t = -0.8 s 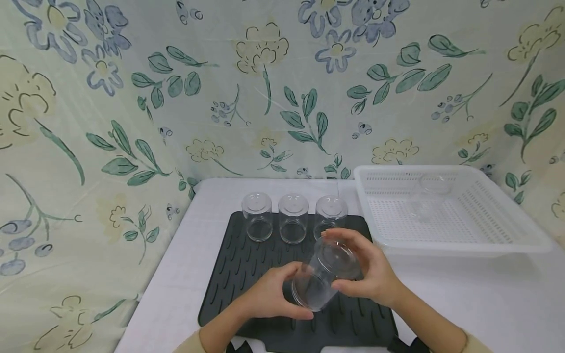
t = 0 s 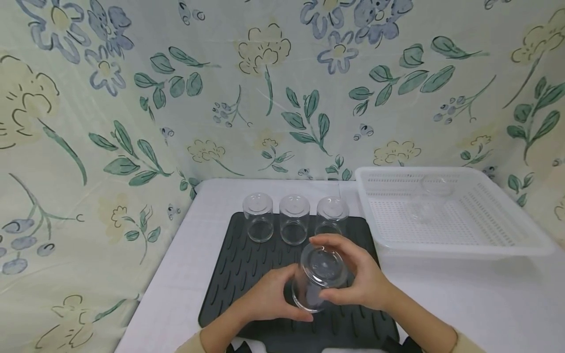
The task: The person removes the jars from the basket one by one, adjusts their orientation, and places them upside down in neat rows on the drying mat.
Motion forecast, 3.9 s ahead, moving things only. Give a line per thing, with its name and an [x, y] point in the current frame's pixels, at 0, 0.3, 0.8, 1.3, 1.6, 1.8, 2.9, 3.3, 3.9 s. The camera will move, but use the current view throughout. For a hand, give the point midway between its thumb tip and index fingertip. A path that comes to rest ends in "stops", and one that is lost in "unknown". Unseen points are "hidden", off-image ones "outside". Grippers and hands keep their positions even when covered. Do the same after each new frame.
clear plastic jar: [318, 277] [314, 273] [303, 260] [291, 259] stops
left hand: [318, 299] [308, 290] [265, 286] [256, 295] [256, 298] unknown
right hand: [322, 267] [318, 262] [302, 250] [289, 249] [289, 249] [288, 249] [323, 238] [358, 233] [396, 221]

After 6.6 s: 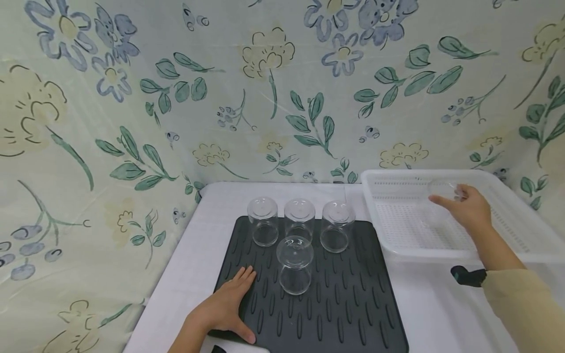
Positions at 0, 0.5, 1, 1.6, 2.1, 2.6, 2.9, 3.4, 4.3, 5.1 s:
clear plastic jar: [438, 203] [436, 207] [437, 208] [437, 205] [431, 203] [420, 213] [407, 221] [386, 240] [362, 269] [346, 296]
right hand: [457, 191] [454, 193] [456, 193] [456, 189] [452, 190] [438, 200] [425, 211] [403, 230] [373, 261] [355, 282]

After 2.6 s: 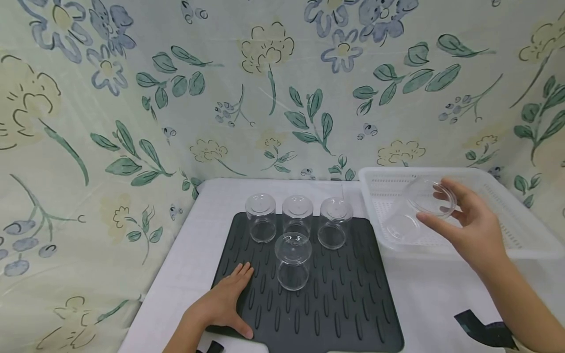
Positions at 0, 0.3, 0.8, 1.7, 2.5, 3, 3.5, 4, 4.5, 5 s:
clear plastic jar: [420, 210] [407, 217] [385, 236] [358, 267] [343, 289] [339, 298] [339, 298] [337, 291] stops
right hand: [436, 198] [423, 208] [401, 226] [372, 258] [353, 278] [348, 293] [348, 288] [348, 290] [333, 307] [339, 306]

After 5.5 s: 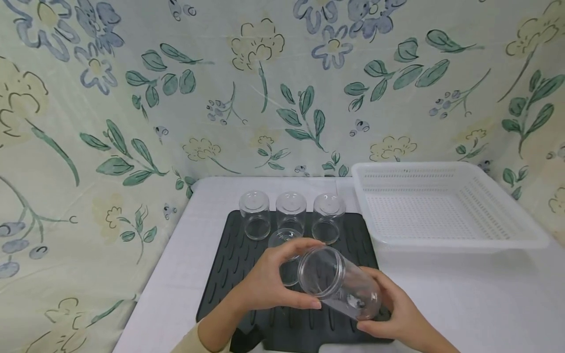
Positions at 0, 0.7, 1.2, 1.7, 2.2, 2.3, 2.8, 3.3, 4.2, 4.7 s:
clear plastic jar: [338, 283] [357, 282] [359, 279] [361, 279] [356, 280] [355, 280] [352, 282] [352, 275] [339, 262] [334, 259]
left hand: [325, 272] [324, 278] [332, 287] [340, 295] [345, 298] [346, 298] [344, 299] [321, 304] [250, 286] [246, 295]
right hand: [361, 294] [392, 285] [402, 278] [390, 272] [374, 272] [372, 272] [367, 277] [366, 269] [349, 252] [343, 250]

